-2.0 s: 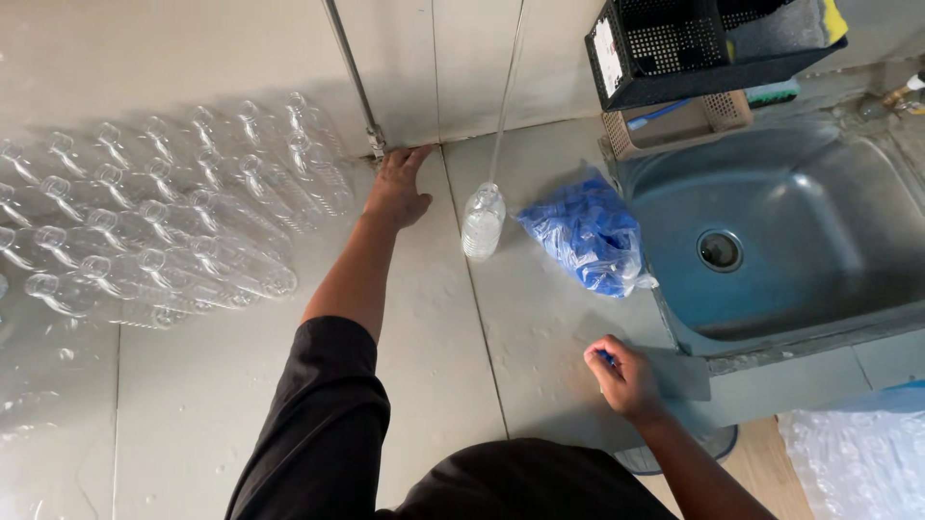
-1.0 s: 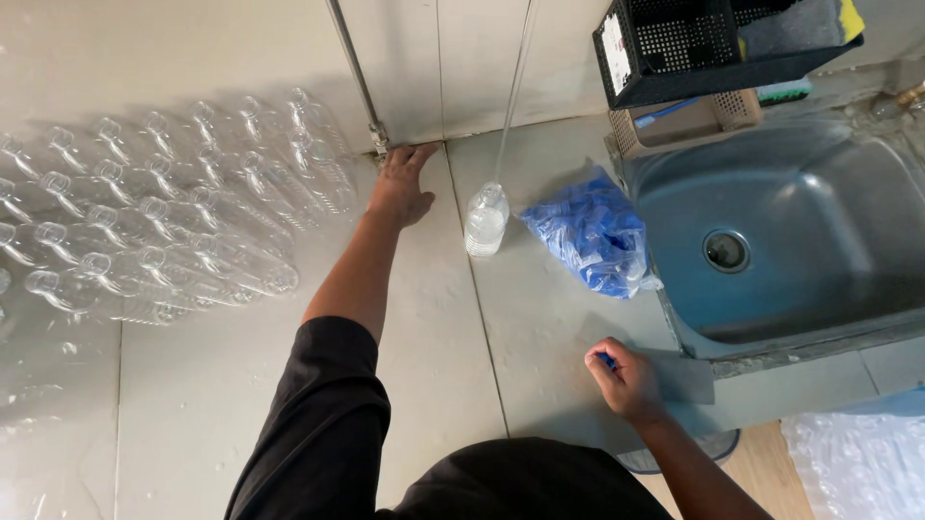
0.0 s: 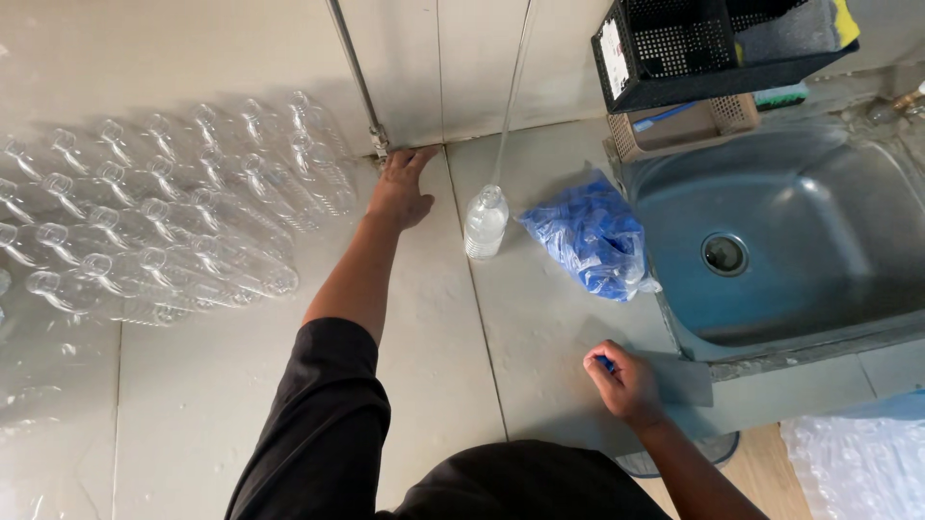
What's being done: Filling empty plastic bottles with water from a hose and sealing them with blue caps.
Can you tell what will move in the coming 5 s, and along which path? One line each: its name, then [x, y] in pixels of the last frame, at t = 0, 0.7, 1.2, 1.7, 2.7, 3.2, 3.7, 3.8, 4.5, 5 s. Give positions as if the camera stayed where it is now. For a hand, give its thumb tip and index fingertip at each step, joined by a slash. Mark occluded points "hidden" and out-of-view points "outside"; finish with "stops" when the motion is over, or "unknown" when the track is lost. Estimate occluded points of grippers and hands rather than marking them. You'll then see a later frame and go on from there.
blue bottle cap: [606, 363] [604, 362] [603, 363] [602, 362] [602, 363] [604, 363] [603, 364] [603, 363] [568, 286] [542, 229]
left hand: [431, 199]/[432, 151] [429, 199]/[432, 148] [431, 200]/[432, 150] [430, 199]/[431, 150] [429, 199]/[431, 151] [429, 200]/[431, 151] [431, 208]/[434, 159] [428, 209]/[437, 163] [493, 243]/[458, 188] [436, 180]/[434, 159]
right hand: [586, 359]/[588, 362] [587, 359]/[587, 364] [586, 360]/[587, 364] [587, 359]/[586, 367] [585, 360]/[586, 366] [584, 360]/[586, 365] [587, 360]/[587, 364] [586, 360]/[587, 364] [570, 242]/[555, 221] [528, 236]/[537, 224]

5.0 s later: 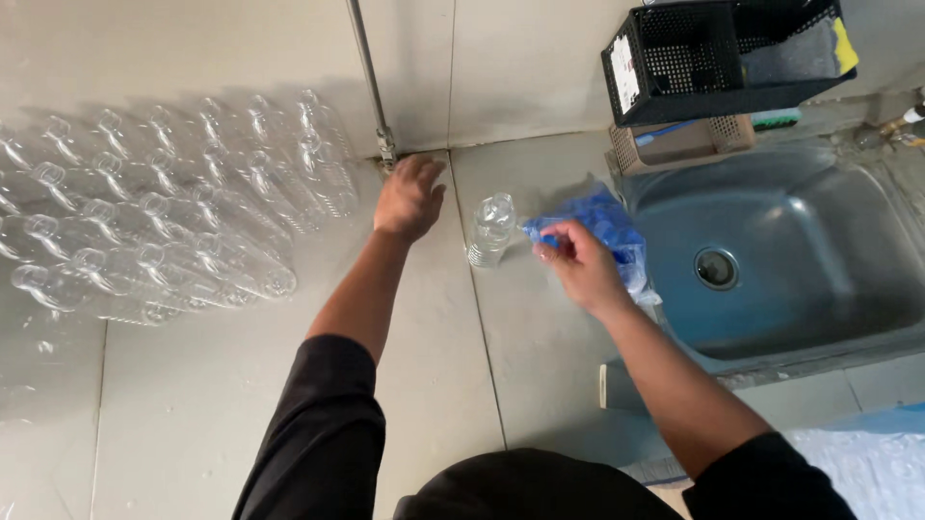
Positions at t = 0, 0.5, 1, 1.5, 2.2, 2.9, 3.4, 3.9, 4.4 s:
blue bottle cap: [549, 240] [553, 244] [551, 243] [549, 241] [548, 242] [551, 245] [549, 245] [543, 201] [497, 207]
left hand: [443, 187]/[442, 166] [443, 170]/[431, 172] [442, 168]/[432, 171] [443, 170]/[431, 171] [442, 170]/[432, 172] [441, 166]/[430, 170] [441, 174]/[430, 171] [453, 239]/[460, 168] [525, 242]/[501, 194]
right hand: [535, 246]/[544, 234] [547, 251]/[550, 238] [544, 251]/[546, 239] [543, 249]/[544, 236] [543, 251]/[545, 237] [545, 253]/[547, 240] [543, 253]/[544, 239] [538, 220]/[535, 187] [507, 216]/[491, 202]

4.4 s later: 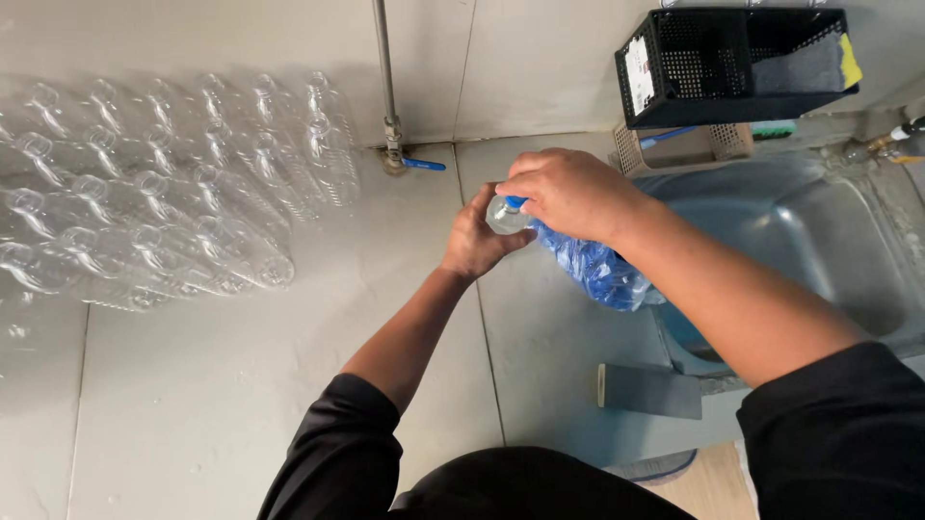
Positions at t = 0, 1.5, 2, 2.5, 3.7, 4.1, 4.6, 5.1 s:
clear plastic bottle: [504, 217] [502, 217] [495, 229] [487, 252] [481, 260] [467, 289] [419, 338] [224, 399]
blue bottle cap: [515, 201] [508, 195] [507, 220] [498, 231] hidden hidden [465, 293] [158, 385]
left hand: [536, 237]/[513, 188] [531, 240]/[513, 193] [522, 257]/[503, 209] [504, 266]/[496, 219] [427, 261]/[434, 278] [471, 349]/[420, 309] [434, 404]/[397, 383] [242, 439]/[202, 426]
right hand: [525, 210]/[510, 195] [483, 204]/[531, 198] [502, 250]/[495, 198] [480, 235]/[506, 223] [523, 213]/[554, 236] [512, 215]/[527, 238] [421, 352]/[375, 370] [221, 478]/[238, 418]

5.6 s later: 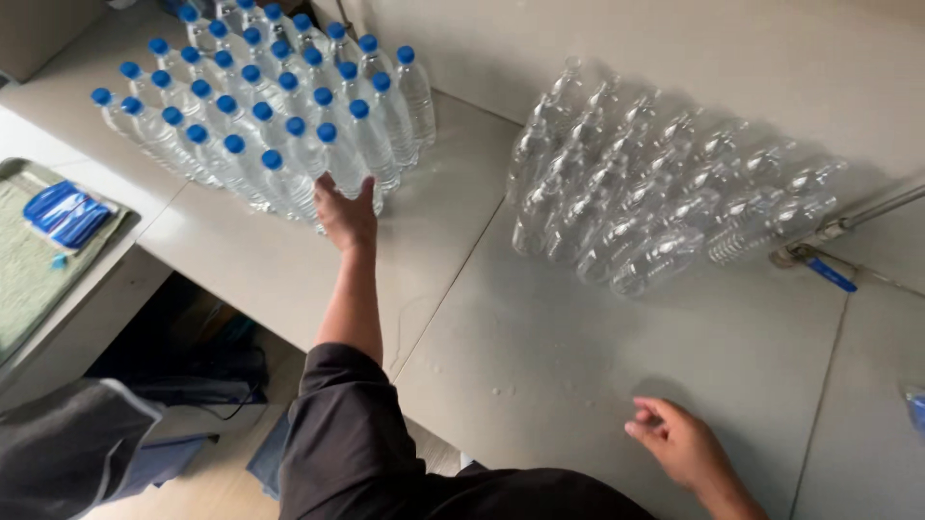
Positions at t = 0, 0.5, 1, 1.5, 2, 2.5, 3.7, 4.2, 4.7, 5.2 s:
clear plastic bottle: [658, 261] [658, 261] [712, 296] outside outside outside [924, 387] stops
left hand: [370, 178]/[327, 175] [454, 246]/[425, 235] [606, 402]/[599, 378] [819, 290]/[832, 275] [798, 283]/[786, 280] [812, 283]/[800, 282] [823, 278]/[812, 280] stops
right hand: [631, 429]/[635, 404] [662, 384]/[674, 362] [690, 302]/[725, 295] [902, 410]/outside [895, 403]/outside [892, 404]/outside [890, 394]/outside stops

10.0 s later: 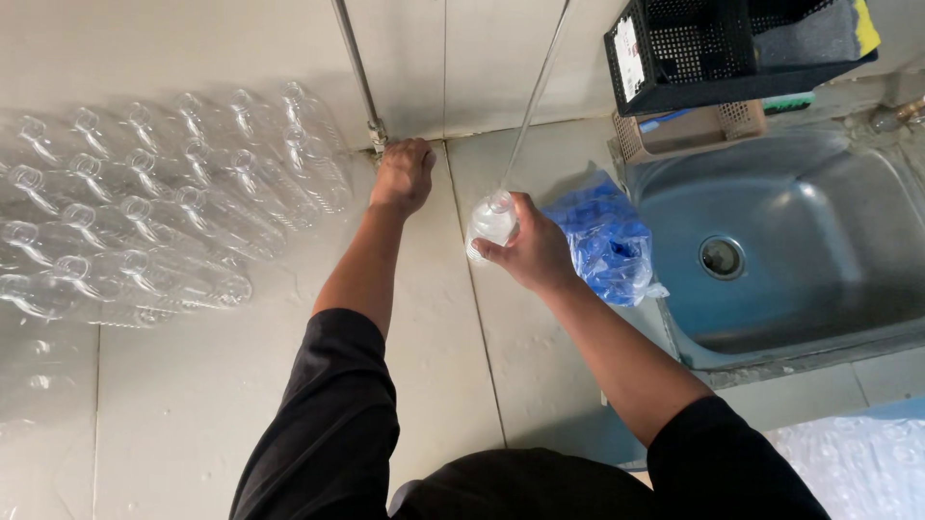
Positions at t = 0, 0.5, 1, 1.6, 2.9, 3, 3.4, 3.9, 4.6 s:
left hand: [432, 155]/[426, 159] [432, 154]/[427, 159] [431, 155]/[427, 160] [433, 158]/[428, 159] [436, 160]/[429, 159] [434, 159]/[428, 158] [439, 185]/[432, 168] [438, 215]/[439, 177] [393, 309]/[385, 283]
right hand: [480, 246]/[504, 207] [482, 247]/[504, 207] [480, 244]/[504, 205] [480, 244]/[504, 207] [478, 243]/[505, 205] [478, 243]/[505, 206] [478, 252]/[505, 204] [620, 267]/[622, 258] [599, 217]/[612, 215]

